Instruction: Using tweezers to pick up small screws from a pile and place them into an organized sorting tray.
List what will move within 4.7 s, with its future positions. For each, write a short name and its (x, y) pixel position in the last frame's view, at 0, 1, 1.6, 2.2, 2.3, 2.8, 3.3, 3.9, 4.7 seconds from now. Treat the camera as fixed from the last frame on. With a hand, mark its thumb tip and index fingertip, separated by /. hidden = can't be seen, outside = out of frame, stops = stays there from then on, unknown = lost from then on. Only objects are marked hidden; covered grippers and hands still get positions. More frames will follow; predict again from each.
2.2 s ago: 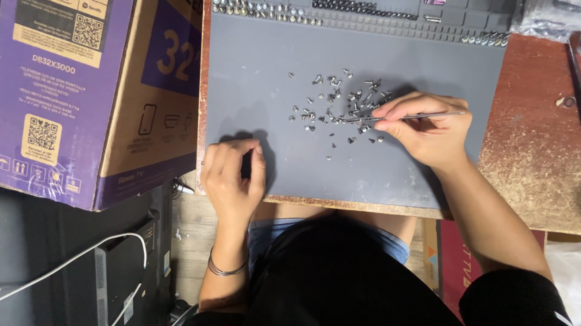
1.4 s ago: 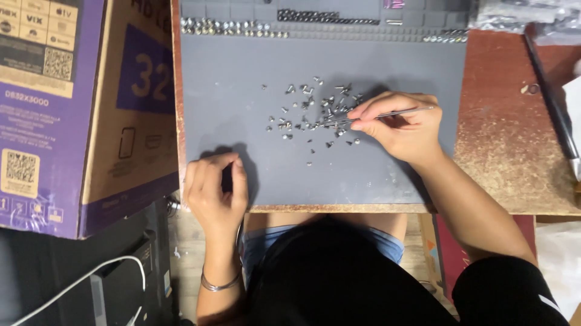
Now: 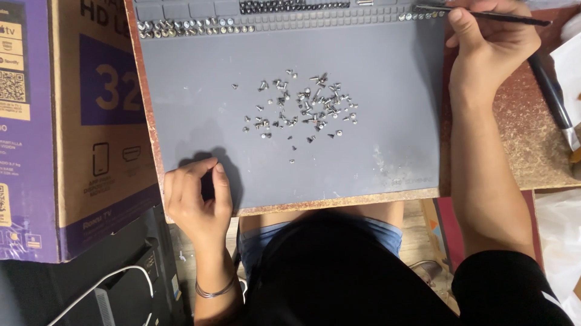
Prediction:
metal tweezers: (481, 14) (396, 73) (383, 78) (380, 82) (383, 82) (374, 72) (377, 65) outside (411, 33)
small dark metal screw: hidden (323, 77) (322, 77) (319, 77) (318, 79) (317, 82) (318, 70) (328, 64) (344, 55)
left hand: (214, 165)/(214, 162) (213, 167)/(213, 164) (212, 166)/(213, 165) (214, 170)/(215, 167) (213, 172)/(213, 170) (211, 174)/(212, 173) (210, 178)/(211, 173) (209, 177)/(211, 172) (214, 171)/(216, 170)
right hand: (454, 2)/(472, 12) (367, 77)/(382, 73) (355, 82)/(368, 80) (355, 83)/(367, 80) (358, 83)/(370, 78) (354, 79)/(366, 72) (356, 69)/(365, 85) outside/(403, 6) (377, 41)/(398, 31)

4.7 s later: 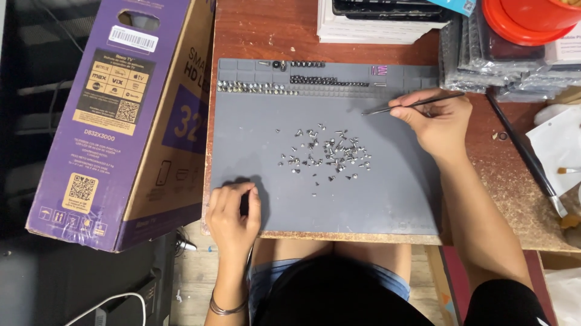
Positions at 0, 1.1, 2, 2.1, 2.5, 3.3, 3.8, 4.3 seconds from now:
metal tweezers: (414, 104) (452, 91) (433, 97) (432, 97) (432, 99) (389, 131) (389, 128) (433, 120)
small dark metal screw: (363, 114) (422, 72) (412, 81) (410, 80) (410, 81) (406, 81) stops
long silver screw: hidden hidden hidden hidden hidden (343, 139) (342, 138) (398, 111)
right hand: (389, 107)/(404, 102) (449, 90)/(437, 92) (437, 98)/(424, 101) (436, 98)/(422, 101) (428, 94)/(423, 98) (363, 141)/(374, 136) (370, 134)/(381, 130) (421, 111)/(416, 122)

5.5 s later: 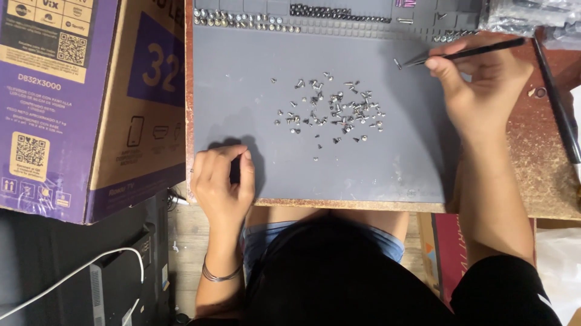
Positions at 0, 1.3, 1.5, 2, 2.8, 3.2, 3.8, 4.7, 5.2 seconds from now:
metal tweezers: (463, 53) (441, 67) (425, 69) (452, 59) (459, 5) (423, 11) (466, 25) (367, 84) (371, 97)
long silver screw: (398, 63) (378, 67) (379, 67) (398, 63) (404, 18) stops
right hand: (428, 54)/(447, 53) (406, 65)/(421, 64) (397, 67)/(407, 66) (424, 53)/(435, 57) (438, 1)/(439, 9) (434, 4)/(442, 22) (417, 30)/(437, 31) (345, 92)/(350, 85) (349, 108)/(353, 103)

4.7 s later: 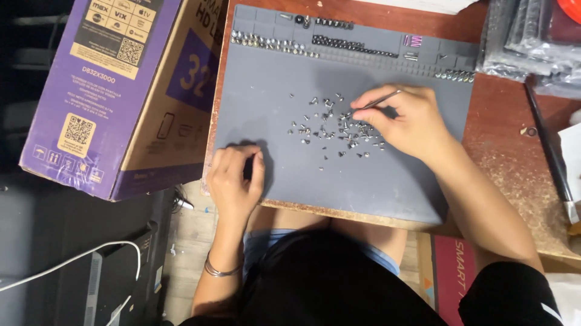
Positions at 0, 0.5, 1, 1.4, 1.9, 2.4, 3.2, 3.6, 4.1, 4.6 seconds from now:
metal tweezers: (372, 104) (375, 116) (374, 118) (420, 22) (406, 22) (403, 25) (359, 118) (356, 123) (363, 106) (367, 103)
small black screw: hidden hidden (347, 127) (374, 40) (365, 45) (365, 45) hidden hidden hidden hidden
right hand: (353, 110)/(358, 104) (355, 123)/(359, 120) (353, 122)/(359, 121) (393, 22)/(403, 23) (386, 26)/(390, 25) (383, 27)/(391, 29) (342, 129)/(349, 124) (342, 127)/(349, 128) (343, 112)/(352, 115) (348, 107)/(359, 116)

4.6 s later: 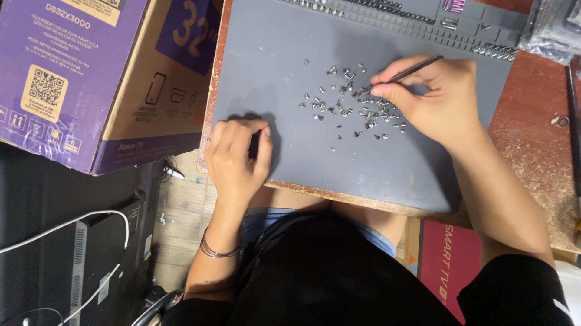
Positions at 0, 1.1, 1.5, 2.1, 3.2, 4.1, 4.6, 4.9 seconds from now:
metal tweezers: (398, 77) (392, 88) (389, 99) (376, 103) (391, 123) (403, 129) (405, 127) (448, 105)
right hand: (374, 81)/(386, 93) (365, 90)/(373, 92) (356, 104)/(367, 101) (347, 107)/(360, 103) (358, 127)/(369, 123) (373, 128)/(387, 127) (374, 127)/(388, 124) (408, 93)/(419, 100)

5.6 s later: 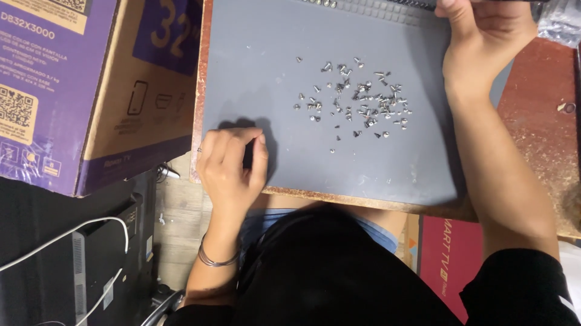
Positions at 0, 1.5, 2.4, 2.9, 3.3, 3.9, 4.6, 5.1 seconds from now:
metal tweezers: hidden (444, 90) (438, 91) (444, 91) (439, 91) (572, 49) hidden hidden
right hand: outside (407, 91)/(425, 88) (410, 91)/(427, 90) (414, 91)/(432, 89) (410, 91)/(425, 90) (544, 34)/(556, 53) (538, 26)/(554, 48) (534, 30)/(548, 49)

